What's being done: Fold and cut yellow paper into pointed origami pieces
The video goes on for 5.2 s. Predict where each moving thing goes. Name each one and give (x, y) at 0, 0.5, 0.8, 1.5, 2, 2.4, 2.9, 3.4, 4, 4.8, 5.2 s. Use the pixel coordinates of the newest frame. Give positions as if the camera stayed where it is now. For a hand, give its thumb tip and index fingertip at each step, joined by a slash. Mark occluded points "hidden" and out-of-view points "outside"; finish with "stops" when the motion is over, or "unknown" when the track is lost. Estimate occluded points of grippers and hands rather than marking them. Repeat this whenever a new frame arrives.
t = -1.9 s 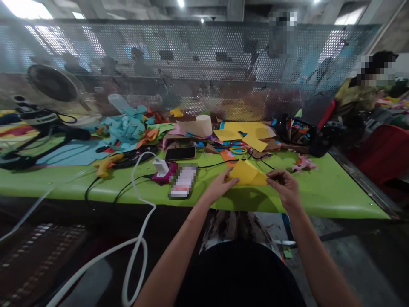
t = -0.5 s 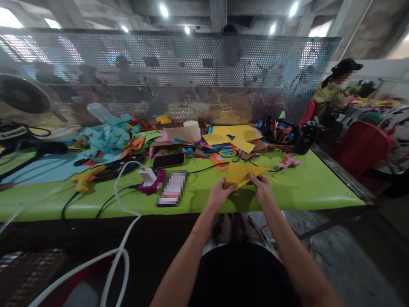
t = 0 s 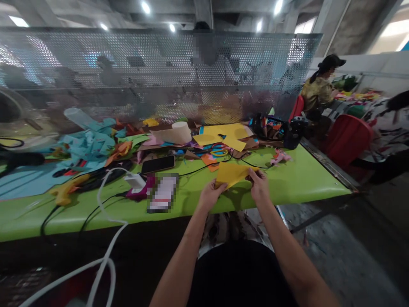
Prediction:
folded yellow paper: (231, 174) (231, 174) (232, 174) (233, 175) (231, 172) (242, 168) (236, 174) (233, 176) (227, 169) (230, 171) (228, 176)
left hand: (230, 184)/(227, 182) (231, 184)/(227, 183) (231, 185)/(227, 183) (232, 185)/(228, 182) (230, 184)/(227, 181) (228, 183)/(224, 181) (226, 181)/(226, 178) (230, 185)/(229, 183) (228, 179)/(226, 176) (222, 179)/(221, 173) (219, 170)/(219, 170)
right hand: (249, 169)/(250, 172) (250, 169)/(253, 175) (252, 169)/(255, 175) (257, 168)/(259, 173) (237, 179)/(239, 175) (244, 173)/(246, 172) (238, 177)/(241, 175) (250, 169)/(252, 174) (232, 179)/(234, 178) (239, 172)/(236, 167) (241, 169)/(239, 161)

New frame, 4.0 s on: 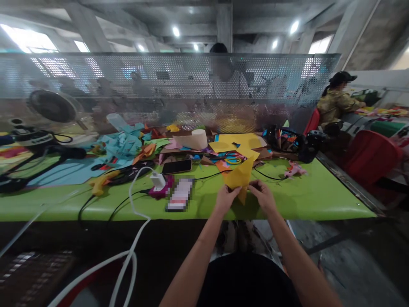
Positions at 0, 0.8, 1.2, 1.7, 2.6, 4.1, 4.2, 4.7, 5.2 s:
folded yellow paper: (242, 176) (245, 179) (242, 183) (242, 178) (248, 181) (248, 181) (249, 181) (252, 179) (254, 179)
left hand: (243, 186)/(240, 183) (237, 185)/(235, 180) (235, 176)/(233, 176) (233, 178)/(232, 175) (233, 183)/(232, 182) (236, 180)/(238, 181) (236, 179)/(237, 181) (238, 178)/(241, 176) (243, 188)/(245, 177)
right hand: (247, 186)/(249, 186) (254, 180)/(251, 175) (256, 177)/(255, 169) (250, 183)/(252, 179) (250, 181)/(249, 180) (247, 181)/(245, 179) (247, 182)/(244, 180) (246, 183)/(245, 181) (249, 181)/(247, 181)

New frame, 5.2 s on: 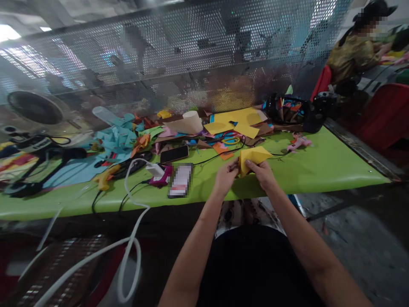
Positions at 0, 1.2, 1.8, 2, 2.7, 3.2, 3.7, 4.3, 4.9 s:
folded yellow paper: (252, 158) (253, 157) (248, 159) (240, 161) (241, 170) (242, 172) stops
left hand: (241, 168)/(243, 157) (244, 173)/(244, 159) (230, 171)/(233, 156) (221, 169)/(225, 152) (230, 171)/(234, 166) (230, 170)/(233, 172) (226, 173)/(226, 171) (225, 173)/(227, 171) (218, 172)/(225, 169)
right hand: (246, 161)/(245, 161) (247, 160)/(246, 159) (257, 155)/(258, 154) (249, 158)/(256, 144) (237, 168)/(240, 167) (238, 165)/(240, 165) (243, 164)/(246, 164) stops

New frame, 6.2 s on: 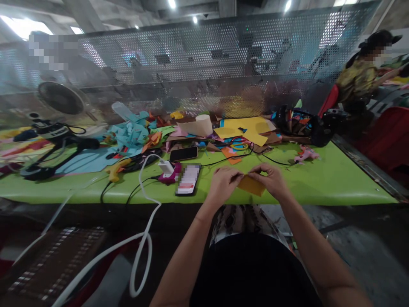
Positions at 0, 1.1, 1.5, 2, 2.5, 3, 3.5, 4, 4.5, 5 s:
folded yellow paper: (252, 184) (248, 172) (250, 175) (252, 183) (253, 183) (250, 181) (248, 177) (250, 181) (251, 184) (251, 185)
left hand: (242, 176)/(243, 180) (233, 169)/(233, 176) (236, 173)/(237, 176) (242, 177)/(242, 179) (240, 176)/(241, 180) (241, 174)/(240, 180) (240, 172)/(239, 175) (243, 173)/(244, 177) (247, 175)/(249, 178) (247, 174)/(250, 178)
right hand: (248, 173)/(249, 175) (255, 169)/(257, 170) (254, 169)/(255, 159) (247, 173)/(248, 171) (248, 172)/(248, 172) (250, 170)/(249, 167) (254, 171)/(251, 160) (252, 173)/(246, 172) stops

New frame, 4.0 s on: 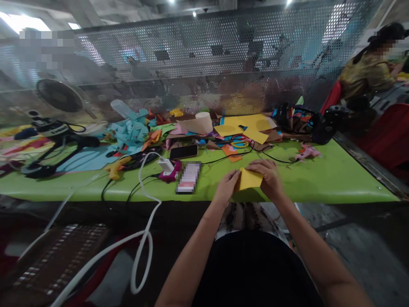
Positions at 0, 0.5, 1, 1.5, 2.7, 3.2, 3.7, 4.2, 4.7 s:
left hand: (243, 171)/(244, 175) (247, 173)/(250, 176) (247, 172)/(250, 176) (242, 170)/(244, 169) (240, 175)/(239, 175) (238, 177)/(240, 176) (240, 178)/(241, 177) (242, 179)/(243, 178) (244, 181)/(246, 181)
right hand: (252, 171)/(246, 170) (250, 173)/(244, 171) (250, 174)/(244, 171) (250, 174)/(244, 172) (264, 172)/(264, 169) (258, 171)/(258, 172) (260, 169)/(261, 172) (261, 170)/(263, 172) (253, 175)/(254, 175)

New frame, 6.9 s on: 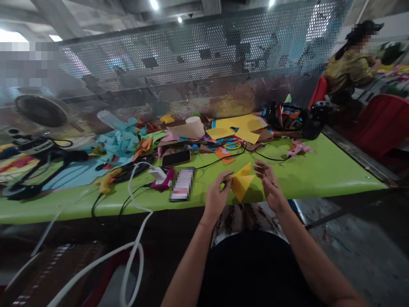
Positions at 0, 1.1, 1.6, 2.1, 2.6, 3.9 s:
folded yellow paper: (242, 182) (245, 189) (244, 187) (242, 190) (243, 190) (238, 172)
left hand: (231, 180)/(233, 173) (236, 184)/(236, 175) (234, 181)/(233, 181) (237, 180)/(237, 181) (237, 182)/(238, 184) (231, 176)/(233, 186)
right hand: (261, 179)/(257, 164) (251, 174)/(255, 170) (254, 174)/(258, 172) (250, 175)/(254, 173) (252, 173)/(256, 175) (241, 184)/(248, 186)

